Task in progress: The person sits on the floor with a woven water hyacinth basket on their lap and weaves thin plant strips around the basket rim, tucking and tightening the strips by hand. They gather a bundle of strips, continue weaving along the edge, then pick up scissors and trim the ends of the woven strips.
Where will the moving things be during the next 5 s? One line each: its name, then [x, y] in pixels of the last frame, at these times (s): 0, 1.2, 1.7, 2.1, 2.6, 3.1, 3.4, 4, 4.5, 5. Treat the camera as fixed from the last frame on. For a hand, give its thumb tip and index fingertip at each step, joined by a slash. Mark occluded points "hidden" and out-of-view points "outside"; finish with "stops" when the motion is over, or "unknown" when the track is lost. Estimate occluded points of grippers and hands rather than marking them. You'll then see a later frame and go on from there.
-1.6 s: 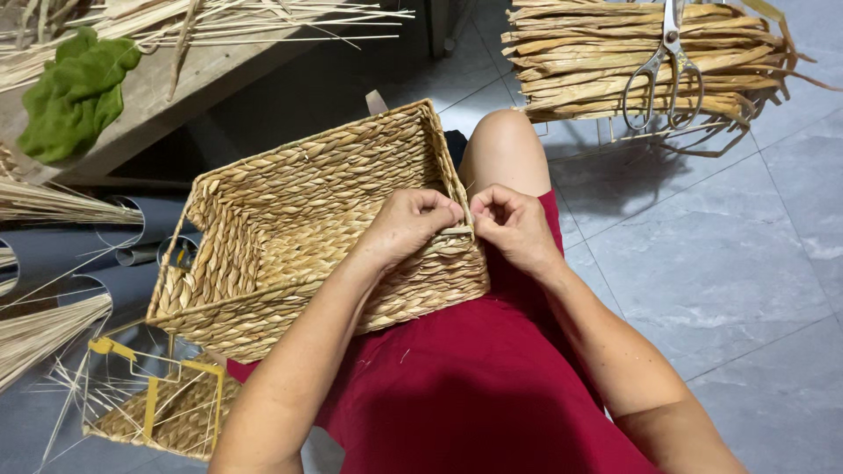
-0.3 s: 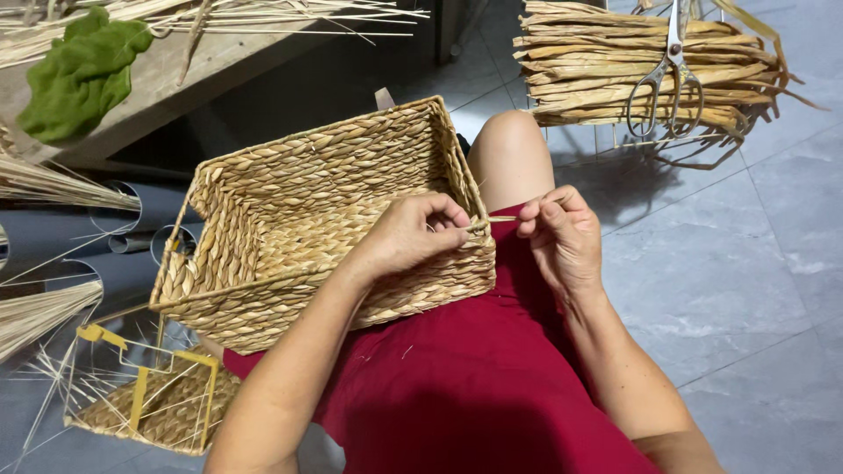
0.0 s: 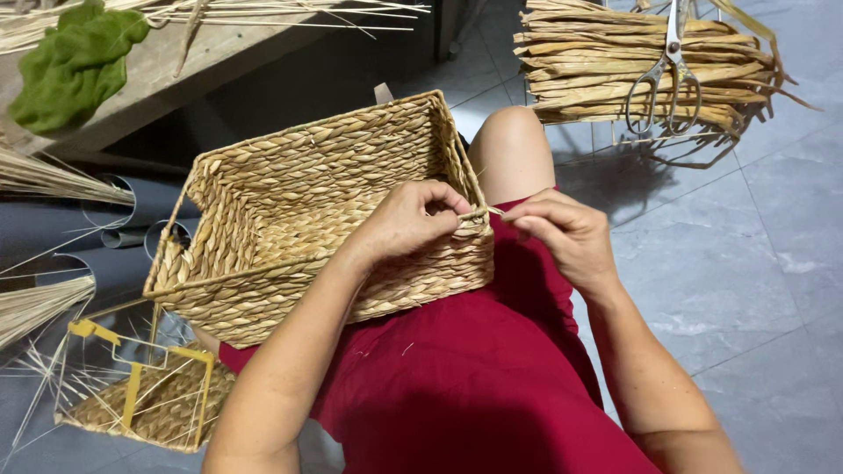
thin water hyacinth strip: [485, 211] [454, 219] [455, 210] [434, 208] [443, 218] [446, 222] [446, 219] [447, 218] [442, 219] [449, 215]
left hand: [455, 219]/[462, 214] [465, 211]/[471, 209] [431, 206]/[428, 203] [425, 205]/[421, 199] [428, 252]/[440, 235] [434, 249]/[450, 230] [432, 247]/[449, 231] [447, 235]/[437, 230] [441, 233]/[428, 229] [443, 221]/[432, 229]
right hand: [522, 221]/[516, 216] [473, 221]/[487, 215] [496, 210]/[496, 195] [449, 203]/[441, 197] [460, 203]/[455, 199] [457, 212]/[450, 214] [453, 212]/[447, 211] [450, 210]/[452, 219] [451, 209]/[452, 216] [448, 201]/[444, 211]

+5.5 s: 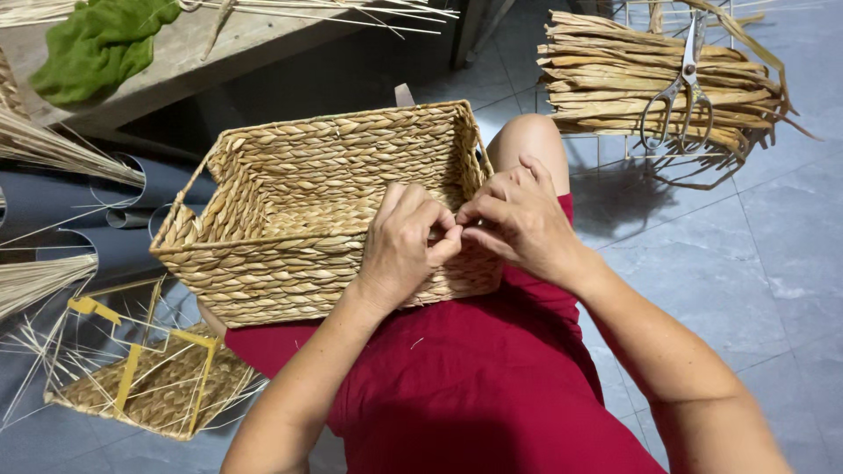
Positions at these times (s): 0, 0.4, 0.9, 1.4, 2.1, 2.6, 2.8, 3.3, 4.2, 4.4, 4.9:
metal scissors: [685, 84] [685, 84] [685, 84] [685, 84] [685, 84] [685, 84] [685, 84] [685, 84] [702, 76] [588, 192] [509, 212]
thin water hyacinth strip: [458, 226] [438, 216] [436, 217] [436, 219] [442, 222] [447, 221] [447, 217] [455, 201] [443, 194] stops
left hand: [456, 228]/[441, 225] [428, 221]/[442, 207] [440, 233]/[446, 209] [425, 215]/[438, 216] [438, 219]/[442, 218] [445, 261]/[438, 225] [446, 246]/[436, 226] [441, 214]/[438, 203] [423, 190]/[418, 187] stops
right hand: [472, 230]/[470, 216] [462, 225]/[464, 218] [456, 218]/[459, 205] [448, 225]/[453, 204] [447, 229]/[453, 208] [466, 248]/[474, 219] [466, 238]/[468, 219] [548, 156]/[544, 133] [678, 102]/[715, 69] [584, 218]/[597, 160] [527, 245]/[514, 190]

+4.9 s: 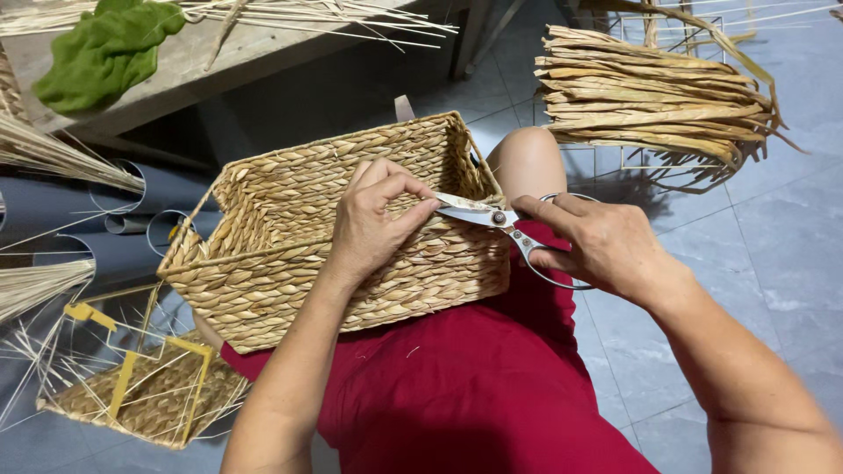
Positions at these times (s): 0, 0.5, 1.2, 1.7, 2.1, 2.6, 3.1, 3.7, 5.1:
woven water hyacinth basket: [342, 230] [345, 229] [351, 224] [351, 224] [348, 226] [350, 228] [345, 230] [343, 227] [325, 193]
metal scissors: [514, 226] [568, 197] [560, 229] [550, 228] [530, 230] [579, 224] [527, 234] [539, 201] hidden
thin water hyacinth strip: [443, 203] [470, 204] [487, 200] [475, 200] [475, 201] hidden hidden hidden hidden
left hand: [433, 205]/[424, 197] [453, 215]/[451, 204] [476, 210]/[467, 205] [461, 210]/[453, 206] [463, 211]/[455, 206] [395, 162]/[361, 122] [463, 210]/[443, 210] [349, 189]/[335, 208] [226, 193]/[234, 189]
right hand: [531, 258]/[518, 203] [559, 232]/[576, 176] [563, 258]/[572, 207] [559, 246]/[557, 202] [542, 249]/[526, 205] [561, 235]/[570, 192] [516, 243]/[515, 214] [533, 222]/[531, 206] unknown

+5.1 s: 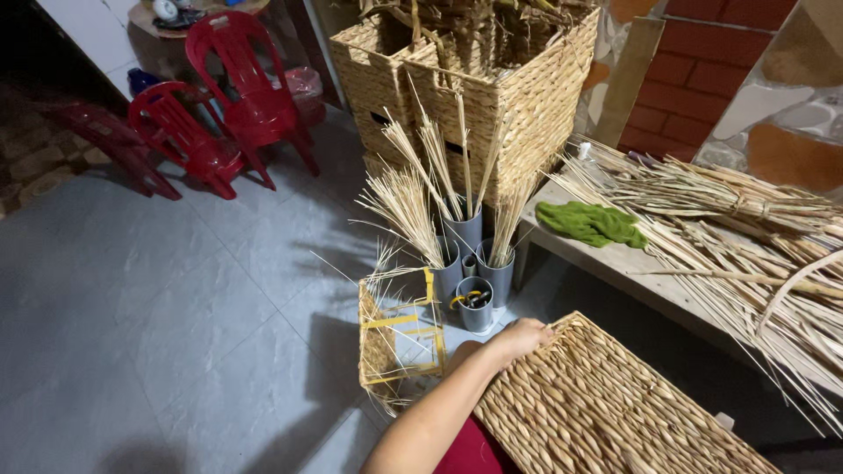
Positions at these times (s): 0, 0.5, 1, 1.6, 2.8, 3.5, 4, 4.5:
woven water hyacinth basket: [613, 415] [671, 426] [658, 438] [629, 446] [626, 450] [639, 445] [630, 449] [636, 458]
left hand: [558, 339]/[559, 341] [519, 364]/[523, 355] [521, 393]/[524, 380] [590, 418]/[602, 405] [465, 341]/[468, 323] [513, 398]/[518, 375] [511, 413]/[514, 392] [501, 397]/[501, 377]

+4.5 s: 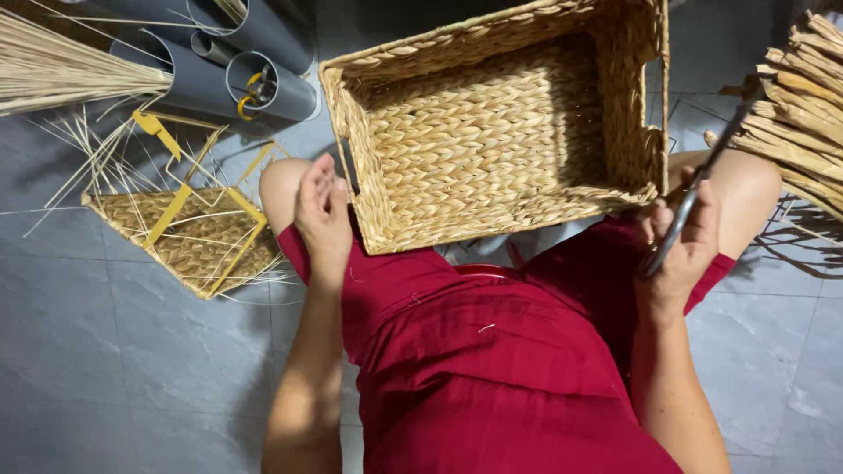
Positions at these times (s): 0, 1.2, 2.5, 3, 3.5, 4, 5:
woven water hyacinth basket: [498, 129] [490, 127] [488, 127] [497, 132] [541, 120] [510, 141] [507, 137]
metal scissors: [694, 187] [618, 231] [610, 236] [601, 231] [727, 149] [660, 121] [509, 247]
left hand: [339, 180]/[325, 158] [393, 151]/[387, 133] [392, 137]/[392, 129] [357, 63]/[353, 30] [358, 134]/[357, 114] [397, 208]/[389, 186] [463, 205]/[459, 197]
right hand: [661, 207]/[698, 178] [603, 248]/[608, 218] [599, 249]/[601, 221] [582, 245]/[596, 221] [702, 158]/[704, 146] [643, 114]/[667, 79] [510, 261]/[525, 238]

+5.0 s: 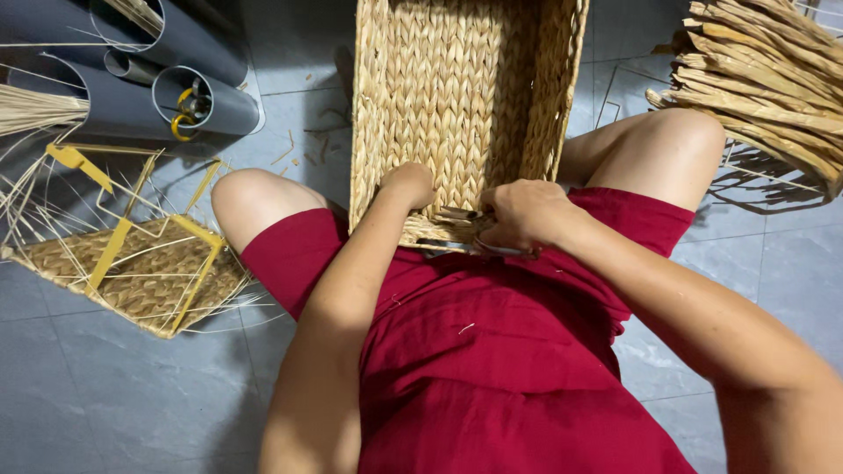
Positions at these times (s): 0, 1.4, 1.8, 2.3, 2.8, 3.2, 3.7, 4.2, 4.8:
woven water hyacinth basket: [461, 118] [465, 86] [465, 86] [462, 87] [493, 74] [440, 95] [297, 127] [317, 149] [335, 181]
metal scissors: [481, 228] [523, 223] [652, 137] [653, 145] [659, 138] [669, 141] [658, 162] [659, 157] [605, 83]
left hand: [429, 194]/[424, 187] [384, 148]/[380, 133] [331, 179]/[315, 153] [458, 245]/[466, 229] [491, 163]/[534, 144] [265, 141]/[265, 113] [205, 177]/[199, 166] [212, 223]/[207, 196] [231, 245]/[221, 203]
right hand: [484, 241]/[494, 216] [524, 223]/[509, 198] [673, 166]/[623, 126] [678, 171]/[630, 125] [679, 161]/[633, 113] [690, 154]/[644, 111] [668, 168]/[646, 117] [677, 152]/[645, 100] [610, 74]/[579, 41]

